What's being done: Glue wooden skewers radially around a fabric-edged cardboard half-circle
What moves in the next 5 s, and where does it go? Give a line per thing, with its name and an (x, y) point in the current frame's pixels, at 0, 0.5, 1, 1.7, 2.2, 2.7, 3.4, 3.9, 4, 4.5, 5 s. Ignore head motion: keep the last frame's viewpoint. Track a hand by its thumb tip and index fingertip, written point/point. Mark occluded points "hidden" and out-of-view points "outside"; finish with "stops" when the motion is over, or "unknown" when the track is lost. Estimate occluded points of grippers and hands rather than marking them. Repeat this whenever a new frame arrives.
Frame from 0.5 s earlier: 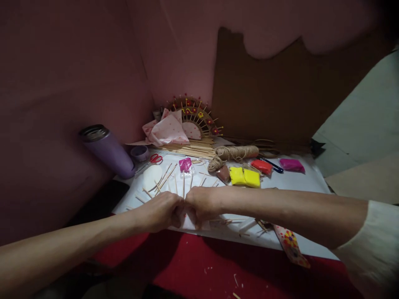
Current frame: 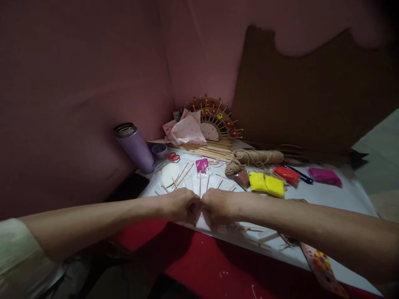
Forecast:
left hand: (191, 220)/(194, 221) (187, 220)/(193, 220) (189, 220)/(193, 218) (188, 215)/(194, 220) (189, 214)/(194, 221) (187, 214)/(193, 220) (187, 214)/(192, 220) (186, 216)/(192, 219) (185, 216)/(191, 220) (182, 213)/(185, 218) (177, 216)/(181, 223)
right hand: (218, 230)/(211, 222) (219, 229)/(212, 226) (218, 230)/(212, 220) (215, 215)/(214, 214) (211, 216)/(216, 213) (224, 224)/(225, 228) (226, 224)/(227, 232) (219, 224)/(221, 221) (218, 225)/(217, 215) (221, 227)/(210, 215) (220, 227)/(211, 217)

